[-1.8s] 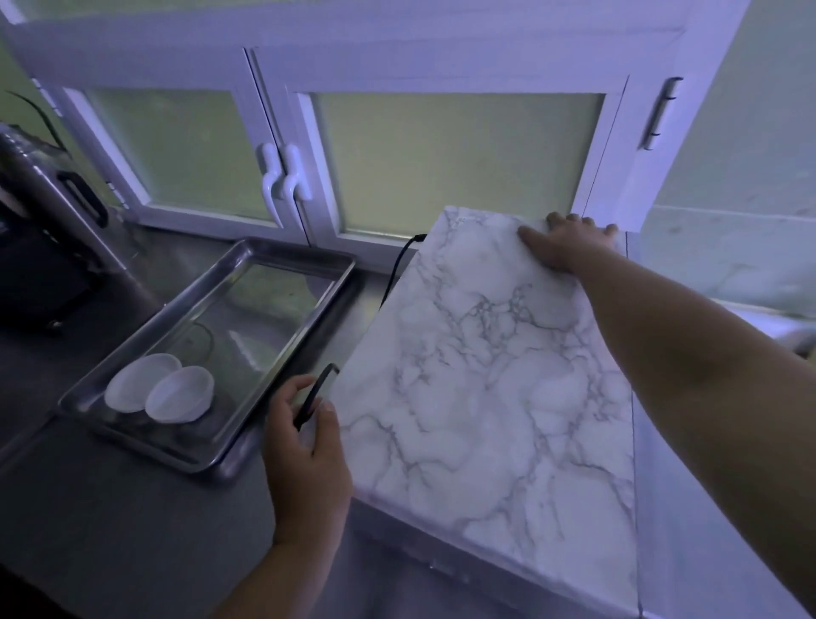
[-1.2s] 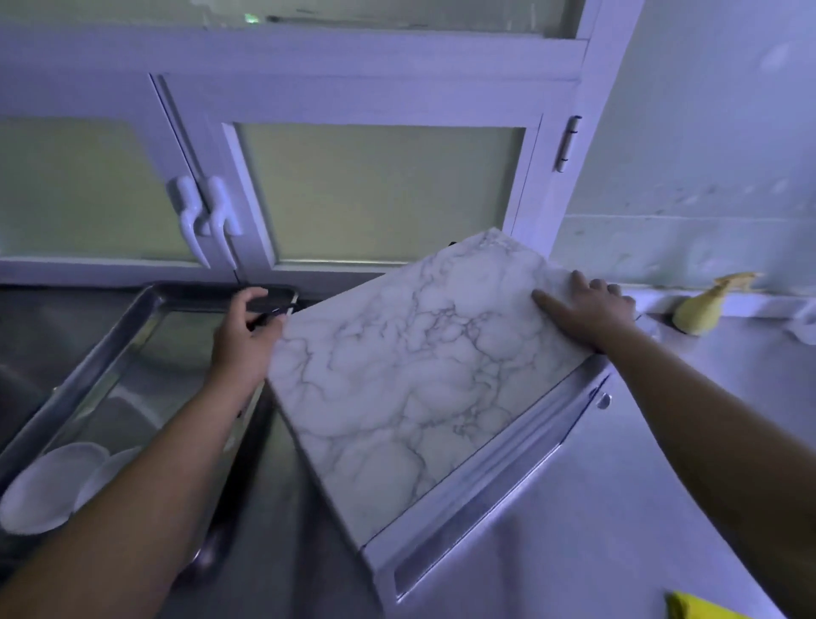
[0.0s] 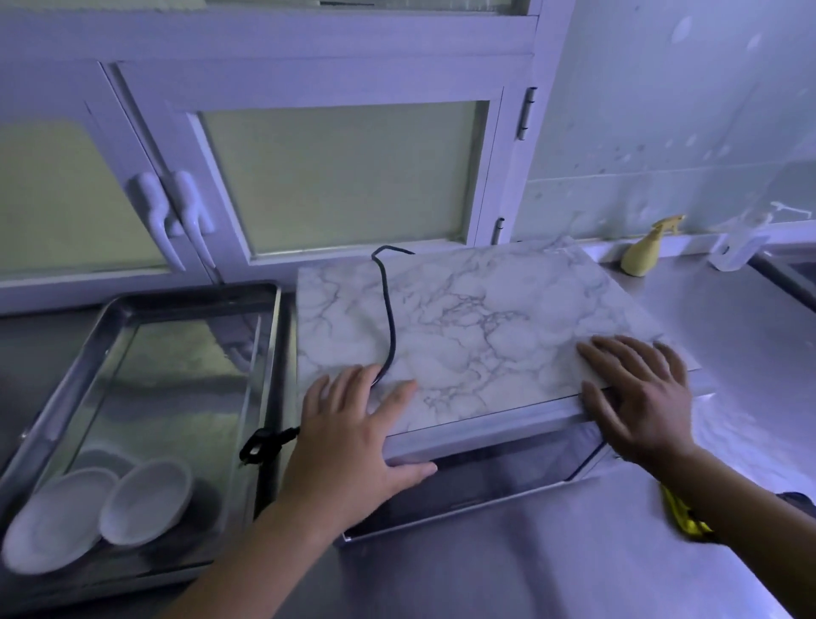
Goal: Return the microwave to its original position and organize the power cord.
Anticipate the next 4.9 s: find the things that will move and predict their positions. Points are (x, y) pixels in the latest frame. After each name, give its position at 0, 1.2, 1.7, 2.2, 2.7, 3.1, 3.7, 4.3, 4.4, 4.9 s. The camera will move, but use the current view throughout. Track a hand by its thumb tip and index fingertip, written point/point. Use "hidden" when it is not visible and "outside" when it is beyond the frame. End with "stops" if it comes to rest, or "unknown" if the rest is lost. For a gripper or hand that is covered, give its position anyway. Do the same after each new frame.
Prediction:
microwave with marble-patterned top: (478, 370) (444, 250) (435, 270) (454, 299) (499, 282) stops
black power cord: (390, 334) (351, 228) (316, 224) (308, 249) (392, 211) (612, 142) (714, 202) (603, 204) (610, 196) (761, 238)
left hand: (435, 469)/(409, 391) (337, 262)/(316, 241) (323, 254)/(279, 247) (305, 291)/(269, 288) (368, 224)/(366, 232) (568, 164)/(572, 166) (632, 244)/(642, 248) (457, 181)/(451, 190) (489, 148)/(483, 159) (606, 247)/(607, 252)
right hand: (591, 376)/(588, 348) (490, 263)/(492, 253) (531, 259)/(550, 276) (540, 269)/(557, 289) (548, 271)/(558, 291) (565, 272)/(554, 292) (652, 235)/(643, 232) (624, 243)/(621, 242) (623, 255)/(623, 254) (686, 323)/(682, 322)

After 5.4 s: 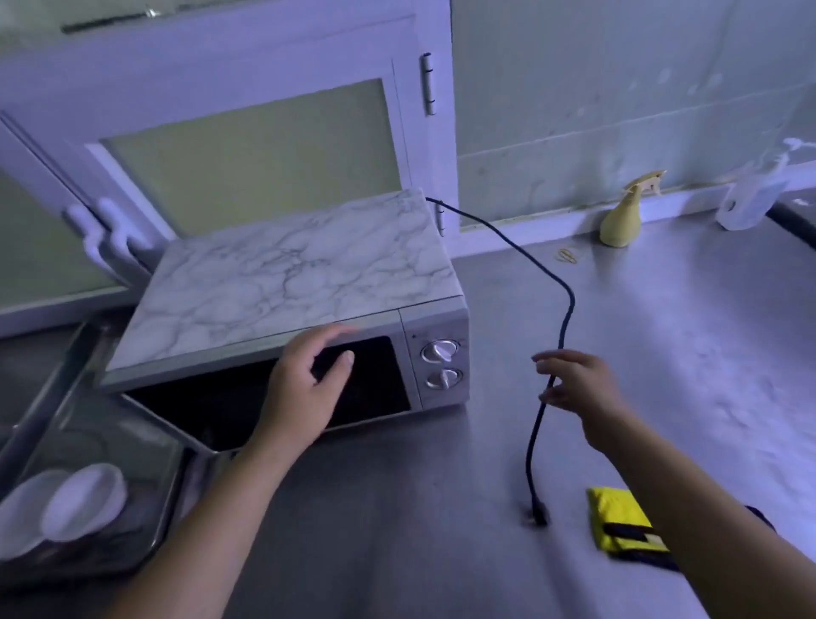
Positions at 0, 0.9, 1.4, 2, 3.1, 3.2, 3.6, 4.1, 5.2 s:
black power cord: (570, 306) (386, 248) (386, 248) (439, 474) (638, 380) (645, 378) (662, 392) (631, 375) (575, 262)
left hand: (348, 353)/(352, 329) (159, 334)/(131, 355) (151, 340)/(123, 357) (455, 541)/(468, 558) (513, 399)/(510, 385) (527, 399)/(523, 384) (573, 391)/(575, 373) (581, 376)/(581, 354) (576, 315)/(593, 304)
right hand: (537, 370)/(530, 362) (384, 295)/(439, 291) (408, 302)/(467, 296) (509, 466)/(497, 486) (612, 436)/(595, 434) (618, 438)/(602, 433) (619, 439)/(611, 441) (591, 448)/(593, 452) (547, 316)/(551, 307)

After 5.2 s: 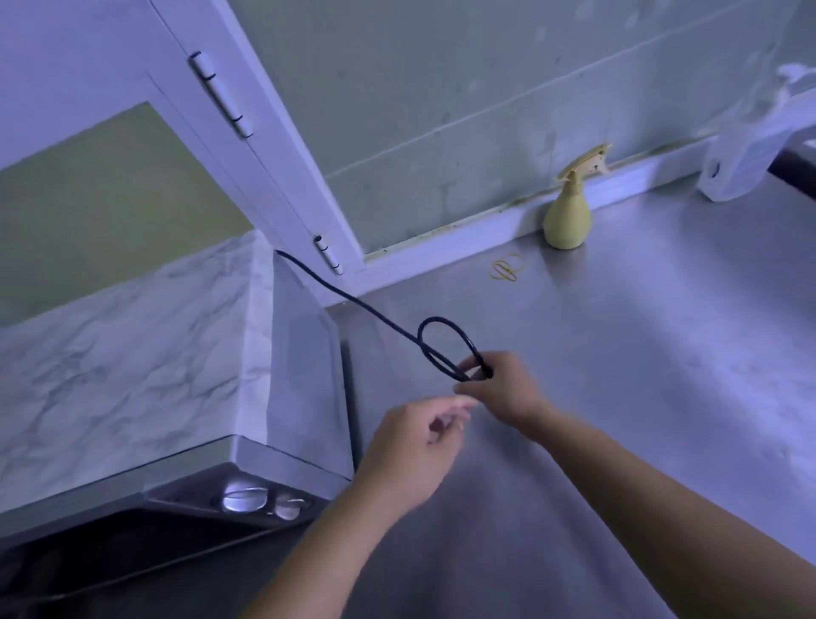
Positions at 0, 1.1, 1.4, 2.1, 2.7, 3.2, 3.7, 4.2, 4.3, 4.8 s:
black power cord: (444, 350) (456, 353) (445, 349) (380, 373) (373, 369) (386, 342) (410, 384) (401, 414) (396, 412) (381, 415)
thin yellow rubber band: (513, 263) (510, 244) (452, 253) (353, 394) (393, 377) (418, 371) (484, 443) (477, 384) (466, 387) (433, 393)
left hand: (461, 424)/(488, 401) (506, 244)/(510, 246) (445, 260)/(448, 249) (358, 379)/(355, 383) (413, 352)/(406, 366) (433, 349)/(435, 357) (419, 357)/(427, 371) (421, 380)/(427, 392) (417, 384)/(427, 391) (409, 410)/(407, 393)
right hand: (456, 390)/(459, 376) (463, 370)/(463, 363) (463, 368)/(455, 361) (380, 393)/(365, 392) (402, 415)/(386, 395) (405, 394)/(405, 411) (511, 461)/(534, 498) (528, 343)/(562, 372) (498, 337)/(533, 342) (501, 424)/(494, 403)

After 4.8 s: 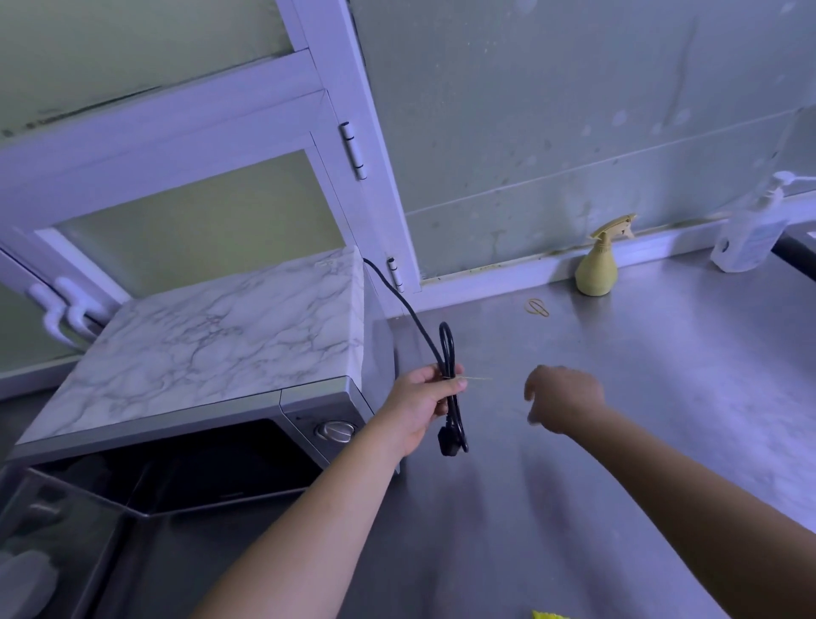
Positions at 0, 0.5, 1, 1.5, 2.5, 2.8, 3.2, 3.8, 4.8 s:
black power cord: (449, 380) (437, 374) (454, 364) (478, 362) (479, 350) (485, 359) (475, 353) (466, 374) (457, 391)
thin yellow rubber band: (482, 379) (449, 364) (462, 369) (473, 374) (490, 361) (489, 364) (483, 396) (473, 407) (457, 395)
left hand: (465, 385)/(465, 373) (455, 384)/(454, 375) (469, 371)/(467, 364) (488, 447)/(499, 414) (496, 392)/(473, 392) (504, 364)/(502, 365) (497, 374)/(493, 379) (484, 377)/(483, 386) (475, 406)/(477, 410)
right hand: (532, 412)/(527, 398) (494, 315)/(539, 352) (443, 413)/(438, 390) (446, 372)/(459, 399) (495, 381)/(495, 374) (491, 413)/(507, 372) (484, 427)/(459, 407) (460, 451)/(465, 454) (508, 387)/(509, 392)

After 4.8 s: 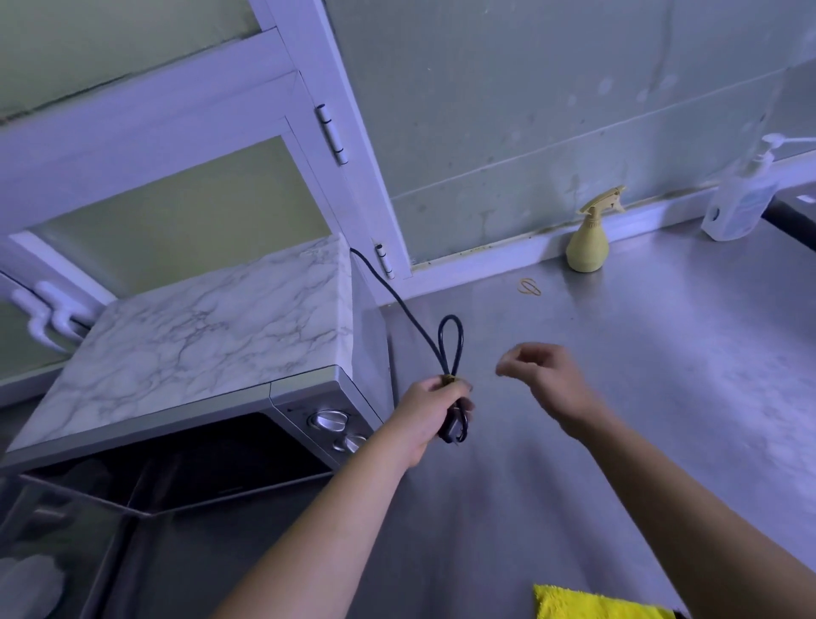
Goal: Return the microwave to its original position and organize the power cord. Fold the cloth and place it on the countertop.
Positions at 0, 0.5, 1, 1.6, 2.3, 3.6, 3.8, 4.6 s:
black power cord: (449, 374) (431, 391) (429, 397) (410, 397) (410, 415) stops
yellow cloth with black trim: (599, 605) (599, 605) (599, 605) (599, 605) outside outside outside outside
thin yellow rubber band: (449, 378) (434, 400) (438, 402) (431, 399) (424, 396) stops
left hand: (468, 388)/(470, 392) (462, 438)/(429, 393) (455, 477)/(433, 414) (309, 590)/(312, 567) outside/(349, 606) outside outside (287, 592)/(297, 573)
right hand: (500, 367)/(501, 371) (434, 407)/(430, 413) (427, 405)/(429, 410) (413, 405)/(419, 419) outside/(584, 589) outside outside (518, 595)/(503, 593)

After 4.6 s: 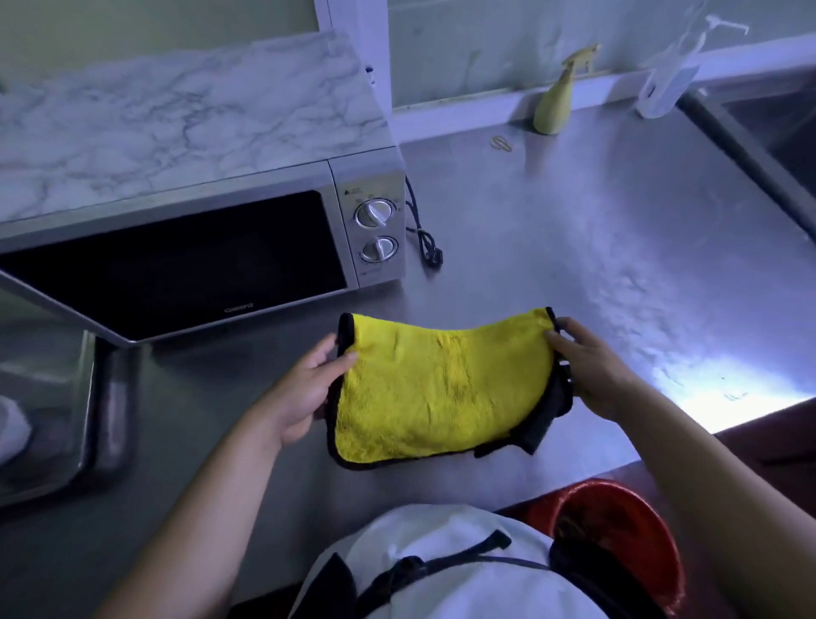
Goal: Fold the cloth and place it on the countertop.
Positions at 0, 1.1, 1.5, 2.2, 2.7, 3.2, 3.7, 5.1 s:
yellow cloth with black trim: (446, 387) (462, 371) (452, 364) (453, 368) (449, 367) (448, 371) (452, 352) (378, 421)
left hand: (357, 355)/(366, 339) (380, 335)/(383, 325) (377, 400)/(370, 381) (374, 420)/(366, 416) (421, 349)/(404, 317) (392, 339)/(375, 318) (376, 328)/(368, 319) (394, 390)/(397, 334)
right hand: (545, 331)/(534, 332) (561, 330)/(551, 319) (535, 382)/(542, 379) (543, 394)/(552, 399) (471, 349)/(471, 317) (486, 336)/(492, 309) (515, 310)/(522, 309) (381, 367)/(372, 357)

